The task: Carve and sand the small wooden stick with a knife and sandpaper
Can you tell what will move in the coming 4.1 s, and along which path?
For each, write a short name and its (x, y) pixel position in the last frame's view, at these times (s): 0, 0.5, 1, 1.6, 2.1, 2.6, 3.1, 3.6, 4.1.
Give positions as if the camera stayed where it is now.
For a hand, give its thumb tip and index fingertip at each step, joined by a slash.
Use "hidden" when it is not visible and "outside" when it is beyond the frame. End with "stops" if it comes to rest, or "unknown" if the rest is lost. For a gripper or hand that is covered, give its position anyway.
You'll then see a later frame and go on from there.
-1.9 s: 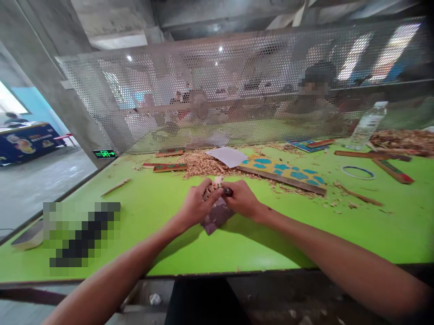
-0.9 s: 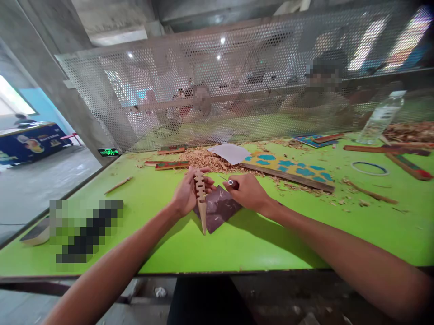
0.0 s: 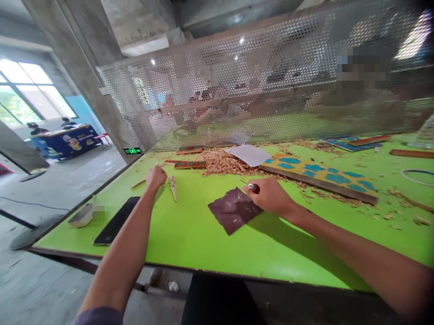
carving knife: (252, 187) (253, 185) (253, 185) (252, 186) (251, 198) stops
green and red painted wooden strip: (190, 165) (190, 165) (190, 165) (190, 165) (190, 165) (198, 162) (208, 158) stops
right hand: (245, 187)/(258, 196) (246, 186)/(258, 195) (246, 186)/(257, 195) (247, 189)/(257, 197) (250, 209)/(253, 202) stops

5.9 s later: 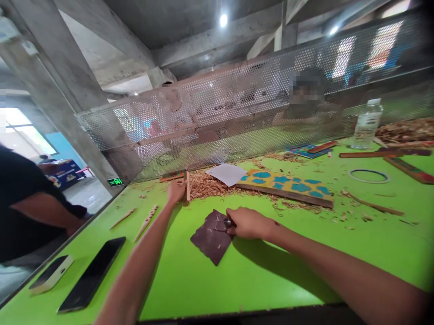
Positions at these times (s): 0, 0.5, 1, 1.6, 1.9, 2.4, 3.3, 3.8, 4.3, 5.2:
carving knife: (229, 222) (228, 221) (229, 196) (229, 192) (230, 193) (233, 188) (230, 191) (231, 196) (221, 210) (219, 208)
red-orange painted wooden strip: (188, 185) (171, 183) (196, 196) (204, 209) (201, 209) (205, 210) (205, 203) (200, 200) (194, 207) (194, 221)
left hand: (186, 183)/(185, 185) (177, 184)/(175, 186) (203, 197)/(195, 189) (211, 206)/(207, 198) (210, 205)/(206, 198) (212, 211)/(212, 203) (202, 204)/(201, 200) (194, 198)/(188, 189) (185, 190)/(182, 188) (190, 194)/(197, 189)
right hand: (230, 233)/(231, 224) (230, 231)/(231, 224) (225, 199)/(228, 202) (221, 195)/(225, 197) (224, 195)/(229, 200) (224, 190)/(225, 185) (220, 199)/(222, 195) (221, 206)/(225, 200) (219, 225)/(211, 209) (214, 214)/(215, 213)

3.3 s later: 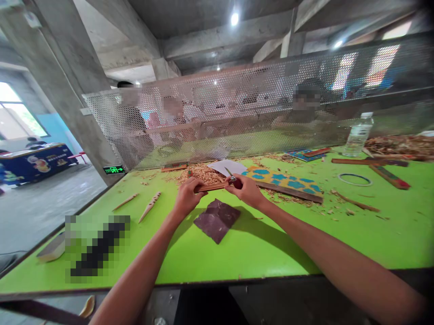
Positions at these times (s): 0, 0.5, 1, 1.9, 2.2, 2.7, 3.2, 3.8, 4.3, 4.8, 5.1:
carving knife: (235, 181) (235, 185) (224, 198) (224, 194) (219, 197) (216, 194) (216, 195) (216, 197) (216, 199) (218, 203) (218, 204)
red-orange painted wooden strip: (213, 187) (208, 185) (202, 191) (205, 199) (207, 199) (207, 200) (208, 202) stops
left hand: (206, 192)/(205, 188) (198, 185)/(193, 177) (193, 177)/(188, 175) (200, 178)/(205, 175) (198, 175)/(210, 176) (207, 177)/(211, 176) (211, 182)/(211, 175) stops
right hand: (225, 187)/(226, 184) (225, 192)/(228, 188) (221, 210)/(215, 196) (219, 199)/(220, 198) (219, 200)/(221, 201) (216, 193)/(217, 194) (216, 196)/(215, 197) (216, 199)/(216, 201) (216, 201)/(216, 204) (216, 206)/(218, 209) (216, 206)/(218, 209)

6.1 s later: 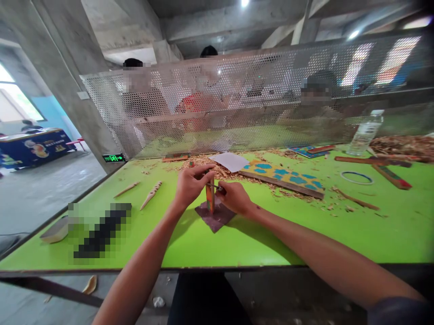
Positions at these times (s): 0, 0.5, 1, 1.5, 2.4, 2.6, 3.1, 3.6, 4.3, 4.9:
carving knife: (219, 188) (217, 189) (218, 192) (218, 193) (217, 200) (218, 200) (216, 204) (219, 200) (215, 192) (214, 193)
red-orange painted wooden strip: (210, 193) (210, 193) (210, 193) (210, 193) (208, 191) (207, 191) (201, 188) (205, 188) stops
left hand: (215, 172)/(215, 165) (215, 171)/(215, 165) (215, 171)/(213, 165) (215, 171)/(214, 165) (211, 170)/(210, 163) (210, 169)/(209, 163) (200, 167)/(198, 162) (206, 173)/(201, 162) (208, 172)/(206, 161) (210, 174)/(208, 160)
right hand: (219, 191)/(220, 194) (218, 191)/(219, 192) (217, 194)/(218, 194) (218, 196)/(218, 198) (218, 203)/(217, 202) (219, 203)/(218, 202) (221, 204)/(222, 206) (220, 202)/(222, 203) (216, 196)/(214, 192) (215, 199)/(206, 190)

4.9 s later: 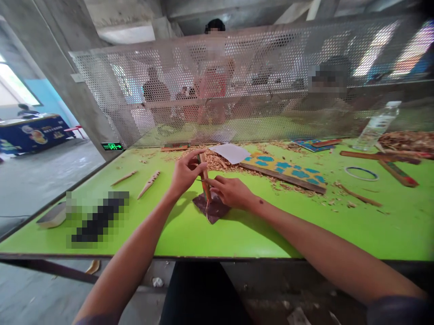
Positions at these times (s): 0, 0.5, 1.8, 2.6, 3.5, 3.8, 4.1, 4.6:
carving knife: (212, 185) (216, 189) (215, 196) (214, 201) (229, 187) (233, 184) (268, 148) (268, 161)
dark maroon sandpaper sheet: (212, 206) (212, 206) (212, 206) (212, 206) (218, 204) (223, 201) (246, 153) (279, 171)
red-orange painted wooden strip: (205, 179) (209, 177) (205, 176) (201, 176) (194, 173) (190, 170) (183, 170) (200, 176)
left hand: (209, 164)/(207, 150) (216, 163)/(214, 153) (210, 162)/(206, 152) (205, 163)/(199, 153) (196, 157)/(191, 149) (190, 154)/(187, 146) (187, 153)/(185, 144) (202, 159)/(197, 149)
right hand: (213, 191)/(204, 182) (217, 190)/(207, 180) (218, 198)/(207, 191) (222, 206)/(208, 201) (226, 203)/(219, 185) (234, 200)/(235, 187) (262, 154)/(265, 151) (262, 173)/(264, 171)

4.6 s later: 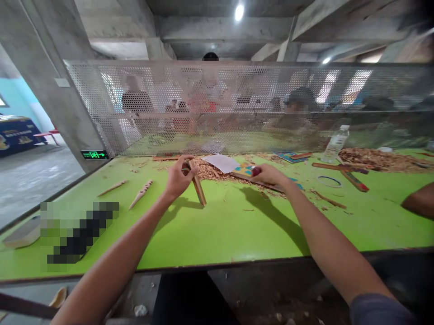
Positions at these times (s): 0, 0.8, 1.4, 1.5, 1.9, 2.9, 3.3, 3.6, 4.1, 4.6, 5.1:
carving knife: (256, 171) (215, 191) (209, 190) (209, 190) (209, 193) (208, 198) (209, 201) (209, 203) (213, 202) (210, 200) (211, 197)
red-orange painted wooden strip: (197, 183) (204, 188) (203, 186) (203, 186) (203, 186) (199, 186) (199, 186) (198, 185) (197, 187) (201, 185) (202, 184)
left hand: (199, 167)/(195, 158) (208, 169)/(207, 164) (208, 172)/(206, 163) (208, 171)/(205, 162) (207, 171)/(205, 163) (202, 169)/(197, 161) (200, 169)/(194, 162) (198, 168)/(193, 162) (197, 169)/(192, 161) (208, 174)/(203, 160) (209, 174)/(205, 159)
right hand: (251, 181)/(253, 180) (214, 195)/(214, 195) (214, 195)/(211, 192) (214, 194)/(211, 192) (213, 196)/(210, 195) (215, 201)/(211, 200) (217, 203)/(212, 202) (217, 204)/(212, 204) (215, 206)/(215, 204) (213, 204)/(202, 198) (214, 203)/(199, 194)

